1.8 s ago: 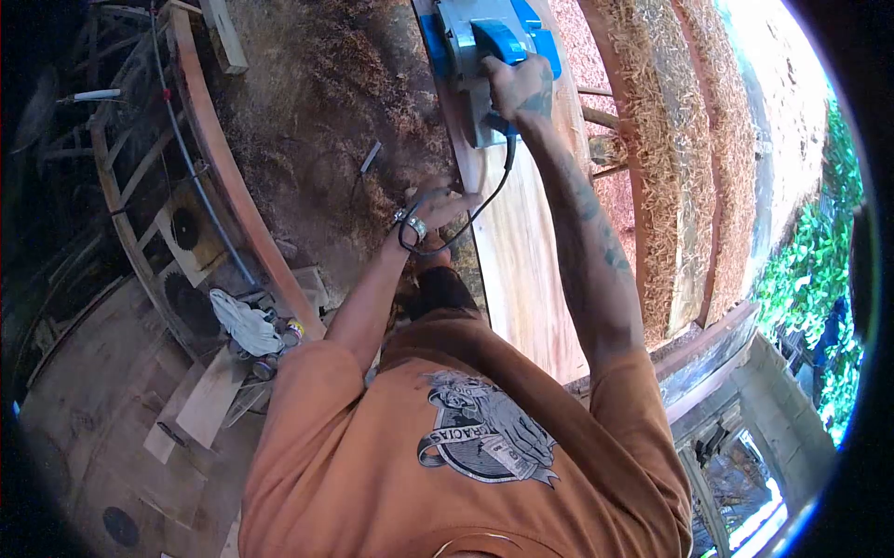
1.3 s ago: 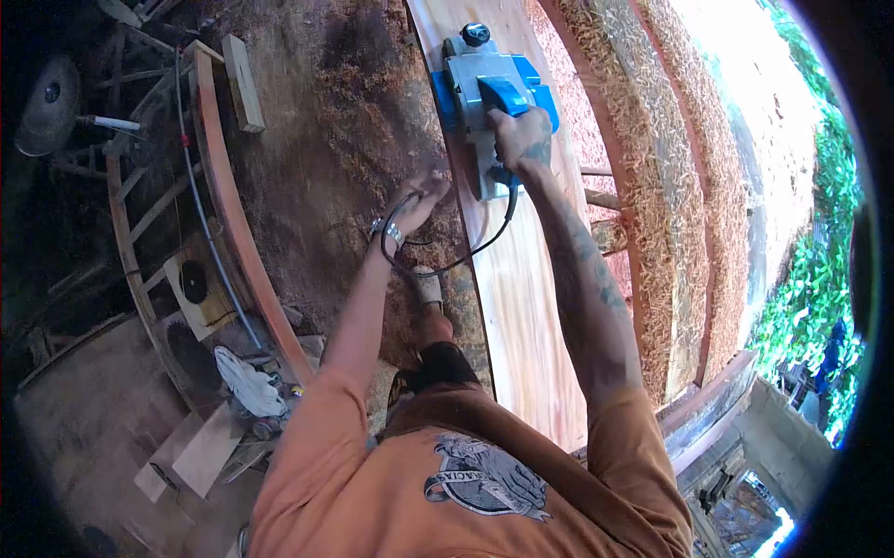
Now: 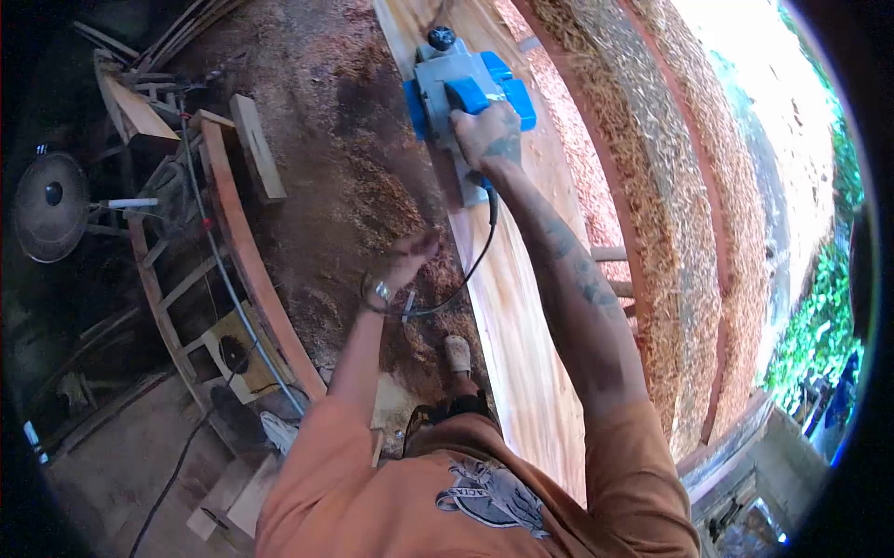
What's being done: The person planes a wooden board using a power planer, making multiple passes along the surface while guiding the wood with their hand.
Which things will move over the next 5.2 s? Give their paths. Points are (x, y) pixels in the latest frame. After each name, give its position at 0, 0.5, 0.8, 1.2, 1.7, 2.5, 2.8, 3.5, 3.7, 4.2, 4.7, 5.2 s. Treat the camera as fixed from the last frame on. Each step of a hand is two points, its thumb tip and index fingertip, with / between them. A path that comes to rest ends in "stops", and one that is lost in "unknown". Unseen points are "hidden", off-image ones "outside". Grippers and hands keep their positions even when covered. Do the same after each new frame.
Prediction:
blue and grey power planer: (464, 98) (453, 71) (435, 32) outside outside outside outside outside outside outside outside outside
black power cord: (454, 297) (444, 282) (443, 239) (452, 188) (401, 102) (427, 44) (447, 48) (400, 1) outside outside outside outside
left hand: (438, 252)/(442, 243) (447, 202)/(442, 191) (453, 190)/(441, 189) (444, 190)/(439, 191) (396, 51)/(396, 59) (400, 59)/(396, 57) (410, 78)/(409, 76) (341, 22)/(340, 28) outside/(329, 8) outside outside outside
right hand: (455, 111)/(477, 120) (447, 88)/(467, 96) (426, 51)/(444, 60) outside/(427, 5) outside outside outside outside outside outside outside outside

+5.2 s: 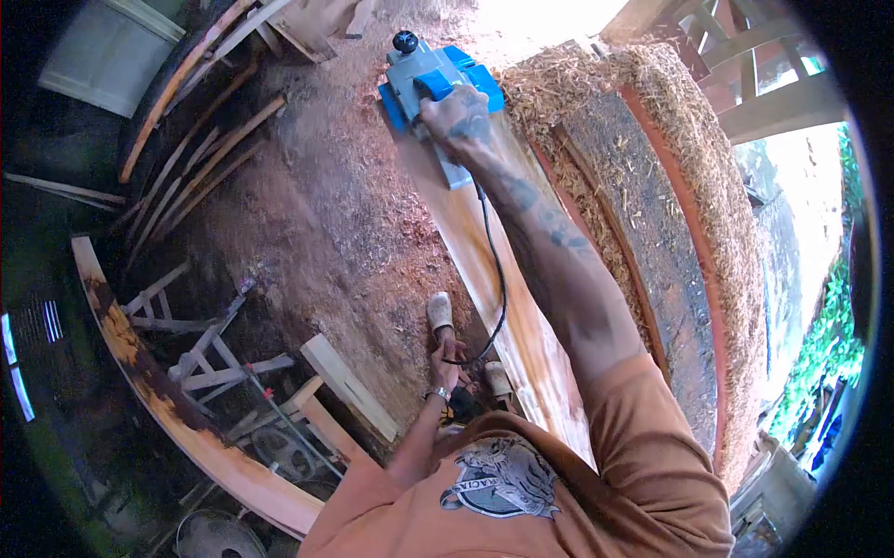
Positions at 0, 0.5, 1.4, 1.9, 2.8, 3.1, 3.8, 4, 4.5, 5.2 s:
blue and grey power planer: (433, 89) (438, 97) (513, 554) outside outside outside outside outside outside outside
black power cord: (503, 300) (495, 305) (513, 539) outside outside outside outside outside hidden hidden
left hand: (450, 341)/(461, 346) (449, 370)/(447, 367) (456, 223)/(457, 228) (502, 335)/(519, 310) (604, 545)/(619, 541) (617, 556)/(630, 552) (630, 557)/(640, 552) outside/(627, 554) outside outside
right hand: (429, 100)/(447, 107) (442, 148)/(443, 127) outside outside outside outside outside outside outside outside

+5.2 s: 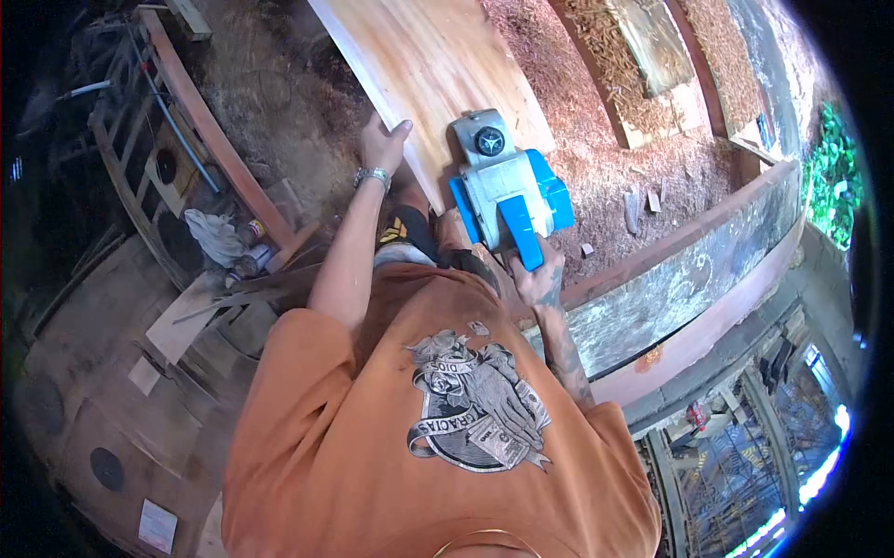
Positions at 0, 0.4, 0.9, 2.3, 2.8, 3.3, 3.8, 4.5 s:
blue and grey power planer: (506, 193) (499, 167) (477, 116) outside outside outside outside outside
black power cord: hidden hidden hidden (322, 99) (310, 63) (308, 42) (321, 8) outside
left hand: (408, 125)/(397, 112) (410, 123)/(397, 111) (386, 139)/(389, 137) (302, 45)/(298, 30) outside outside outside outside
right hand: (516, 253)/(522, 247) (506, 226)/(513, 220) (488, 178)/(497, 175) (399, 19)/(415, 18) outside outside outside outside

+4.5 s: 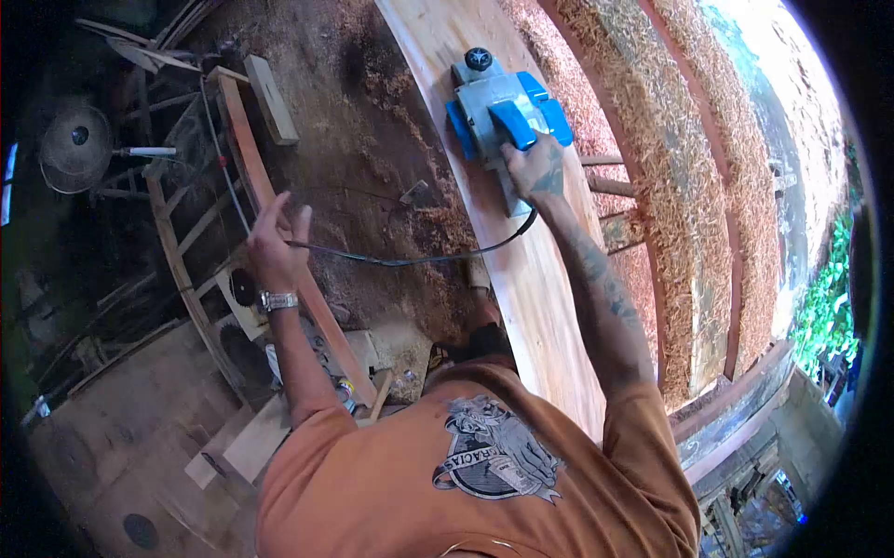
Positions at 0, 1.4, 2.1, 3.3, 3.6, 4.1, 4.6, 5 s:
blue and grey power planer: (503, 117) outside outside outside outside outside stops
black power cord: (412, 261) (411, 199) (392, 105) (381, 12) (390, 4) outside outside outside
left hand: (305, 210)/(287, 198) (288, 236)/(289, 242) (284, 166)/(285, 173) (276, 39)/(276, 50) (290, 22)/(288, 33) (302, 12)/(300, 19) outside/(303, 1) outside
right hand: (508, 144)/(518, 144) outside outside outside outside outside outside outside

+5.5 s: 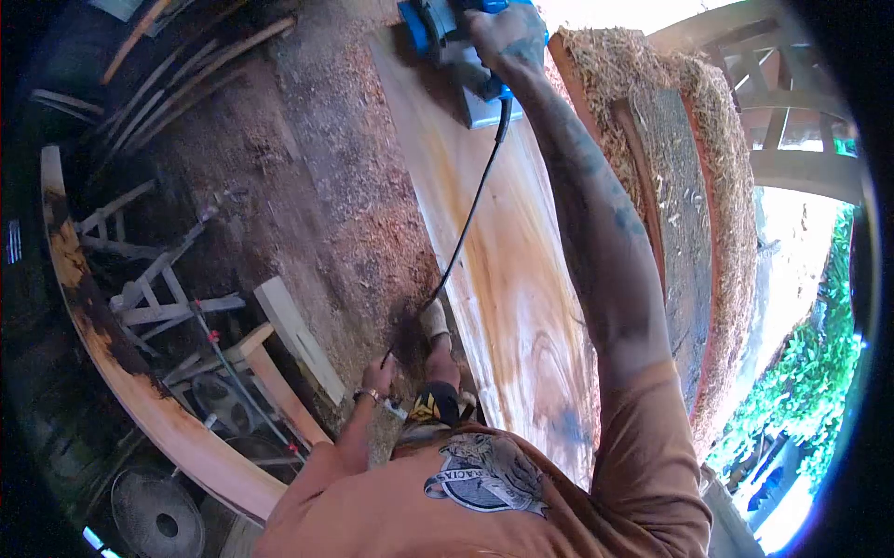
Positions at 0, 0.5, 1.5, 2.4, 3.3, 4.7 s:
blue and grey power planer: (464, 33) (557, 305) (533, 548) (537, 543) (534, 524) (540, 550)
black power cord: (455, 254) (369, 366) (457, 512) (468, 494) (472, 502) (492, 546)
left hand: (391, 355)/(391, 367) (344, 398)/(344, 398) (538, 439)/(533, 428) (453, 460)/(449, 455) (444, 507)/(439, 503) (476, 507)/(475, 498)
right hand: (464, 20)/(484, 26) (556, 343)/(567, 311) (529, 555)/(525, 554) (527, 553)/(526, 551) (528, 537)/(530, 535) outside

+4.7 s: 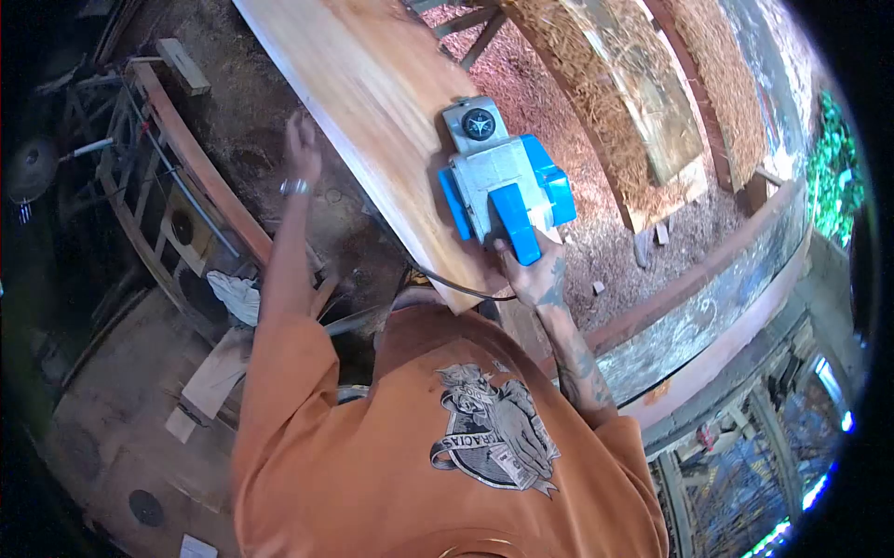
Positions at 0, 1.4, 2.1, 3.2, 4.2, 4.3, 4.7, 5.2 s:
blue and grey power planer: (500, 184) outside outside hidden hidden hidden hidden hidden
black power cord: (444, 282) (405, 208) (352, 184) (226, 20) outside outside outside hidden
left hand: (310, 128)/(305, 115) (312, 155)/(325, 152) (237, 186)/(239, 172) outside outside unknown
right hand: (501, 243)/(510, 238) outside outside outside unknown

